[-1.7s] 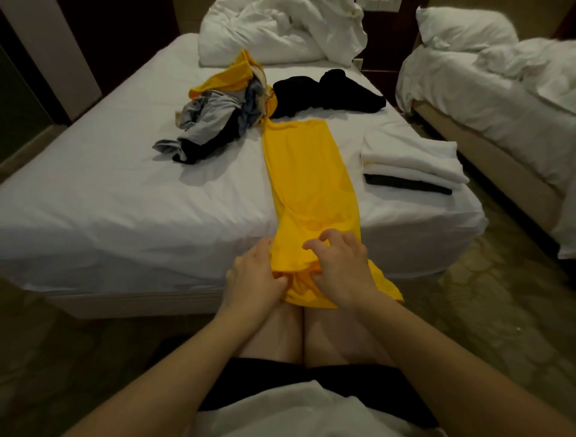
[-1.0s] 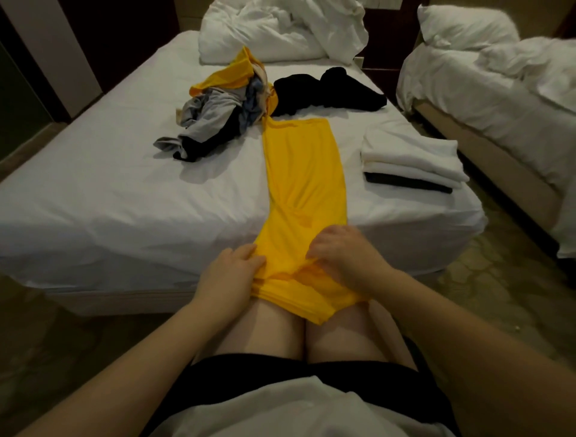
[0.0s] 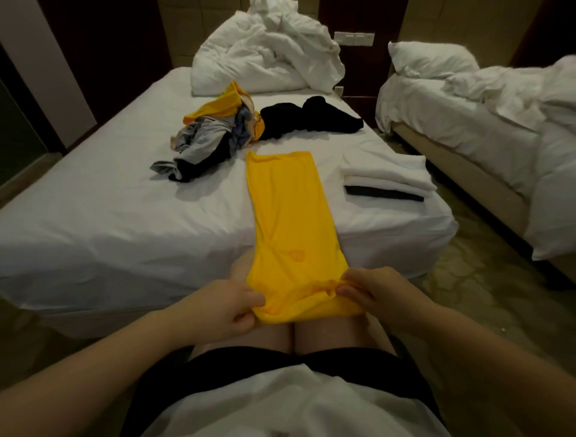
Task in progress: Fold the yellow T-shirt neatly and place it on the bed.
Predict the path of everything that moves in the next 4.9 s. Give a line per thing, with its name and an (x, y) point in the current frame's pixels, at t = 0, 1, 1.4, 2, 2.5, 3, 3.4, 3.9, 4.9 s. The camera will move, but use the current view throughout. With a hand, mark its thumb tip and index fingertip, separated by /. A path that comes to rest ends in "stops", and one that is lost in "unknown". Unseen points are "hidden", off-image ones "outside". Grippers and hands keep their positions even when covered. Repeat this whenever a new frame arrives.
yellow T-shirt: (293, 236) (290, 183) (285, 187) (283, 169) (287, 195) (284, 187) (286, 189) (285, 191) (287, 199)
left hand: (252, 317)/(246, 315) (263, 140)/(262, 140) (269, 155)/(267, 164) (271, 135)/(280, 142) (270, 169)/(270, 175) (269, 195)/(259, 202) (256, 221)/(252, 214) (265, 233)/(260, 212) (251, 233)/(248, 235)
right hand: (337, 289)/(340, 287) (306, 127)/(309, 123) (303, 149)/(301, 148) (305, 129)/(306, 126) (301, 148)/(310, 141) (304, 201)/(324, 185) (323, 216)/(335, 205) (327, 237)/(322, 219) (338, 232)/(337, 234)

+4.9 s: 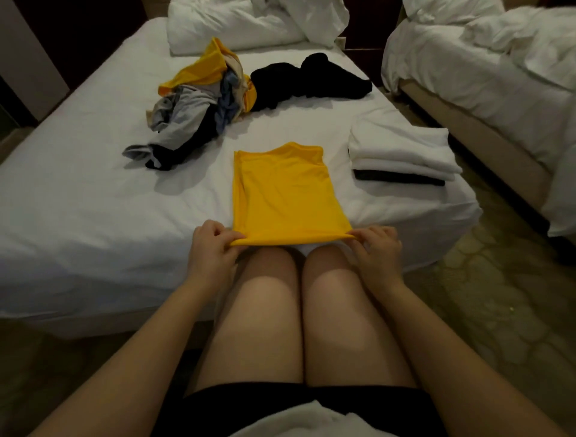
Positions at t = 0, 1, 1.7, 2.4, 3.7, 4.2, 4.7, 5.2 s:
yellow T-shirt: (286, 196) (281, 225) (283, 221) (293, 186) (377, 181) (374, 193) (412, 165) (412, 165)
left hand: (245, 240)/(241, 239) (243, 147)/(241, 158) (247, 141)/(244, 154) (269, 125)/(271, 107) (403, 113)/(403, 100) (400, 136)/(390, 124) (335, 91)/(323, 68) (187, 123)/(171, 104)
right hand: (348, 237)/(346, 236) (319, 146)/(318, 150) (321, 142)/(320, 150) (338, 121)/(343, 128) (412, 111)/(412, 106) (401, 140)/(413, 130) (359, 86)/(364, 87) (234, 106)/(239, 102)

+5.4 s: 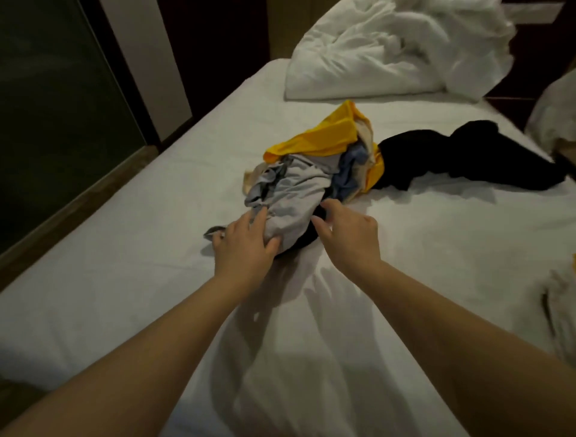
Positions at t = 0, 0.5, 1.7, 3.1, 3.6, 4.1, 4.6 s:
yellow T-shirt: (324, 137) (324, 137) hidden (379, 169) (382, 182) (408, 238) (406, 277)
grey shorts: (290, 196) (287, 191) (430, 291) (288, 254) (289, 241) stops
left hand: (277, 230)/(262, 202) (289, 214)/(285, 209) outside/(521, 44) (346, 235)/(335, 204) (342, 247)/(326, 217) outside/(429, 309) outside
right hand: (314, 210)/(321, 198) (319, 165)/(315, 185) unknown

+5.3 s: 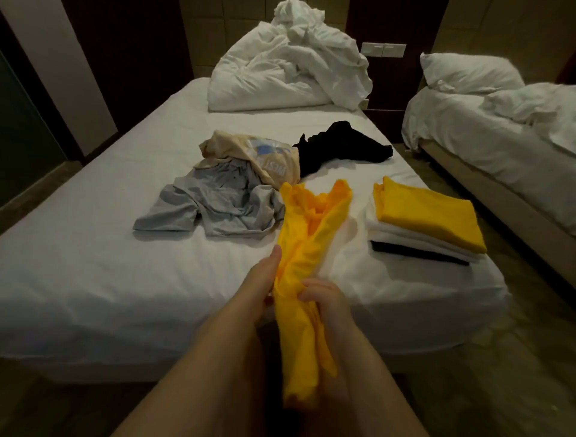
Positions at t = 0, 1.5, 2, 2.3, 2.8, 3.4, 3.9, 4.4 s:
yellow T-shirt: (301, 270) (308, 255) (315, 220) (295, 223) (337, 237) (306, 313) (273, 315) (262, 266)
left hand: (280, 246)/(289, 261) (329, 202)/(320, 196) (321, 117)/(325, 103) (278, 30)/(287, 6) (235, 12)/outside (215, 11)/outside (181, 30)/(199, 16) (171, 48)/(182, 85)
right hand: (287, 289)/(290, 283) (342, 220)/(347, 213) (362, 178)/(361, 163) (384, 156)/(392, 161) (502, 75)/(499, 76) (380, 261)/(346, 235) (351, 290)/(318, 274) (426, 101)/(414, 108)

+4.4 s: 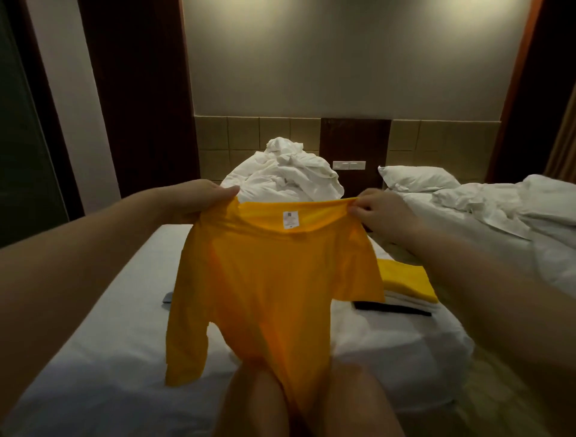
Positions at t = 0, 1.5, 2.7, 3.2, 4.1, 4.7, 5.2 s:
yellow T-shirt: (277, 293) (305, 295) (382, 330) (427, 392) (435, 383) (376, 321) (359, 317)
left hand: (242, 190)/(237, 201) (246, 199)/(245, 200) (377, 212)/(386, 218) (449, 260)/(454, 260) (477, 279)/(467, 256) (363, 293)/(351, 301) (326, 309)/(312, 326)
right hand: (350, 204)/(348, 207) (372, 222)/(362, 221) (385, 214)/(379, 227) (445, 267)/(423, 264) (476, 236)/(473, 243) (378, 202)/(380, 208) (374, 196)/(374, 200)

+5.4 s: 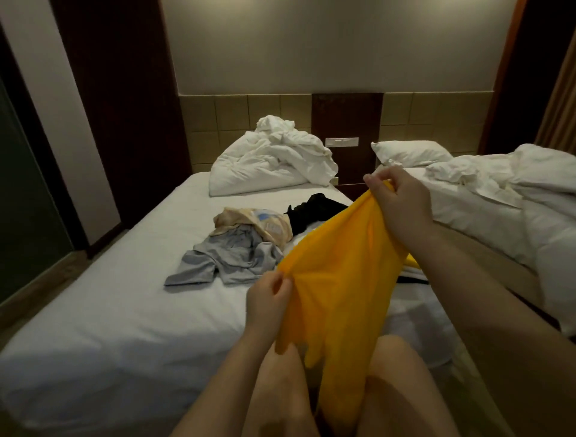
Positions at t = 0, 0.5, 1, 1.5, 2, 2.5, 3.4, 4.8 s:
yellow T-shirt: (347, 284) (324, 267) (357, 214) (374, 201) (366, 215) (368, 210) (337, 198) (318, 253)
left hand: (288, 273)/(284, 294) (254, 201)/(256, 219) (280, 166)/(272, 152) (279, 187)/(265, 191) (263, 158)/(259, 162) (272, 171)/(250, 175) (248, 175)/(248, 179) (219, 235)/(221, 236)
right hand: (368, 172)/(368, 177) (377, 164)/(380, 172) (441, 48)/(438, 58) (407, 36)/(411, 42) (398, 91)/(401, 105) (416, 88)/(424, 83) (364, 90)/(365, 85) (355, 204)/(353, 201)

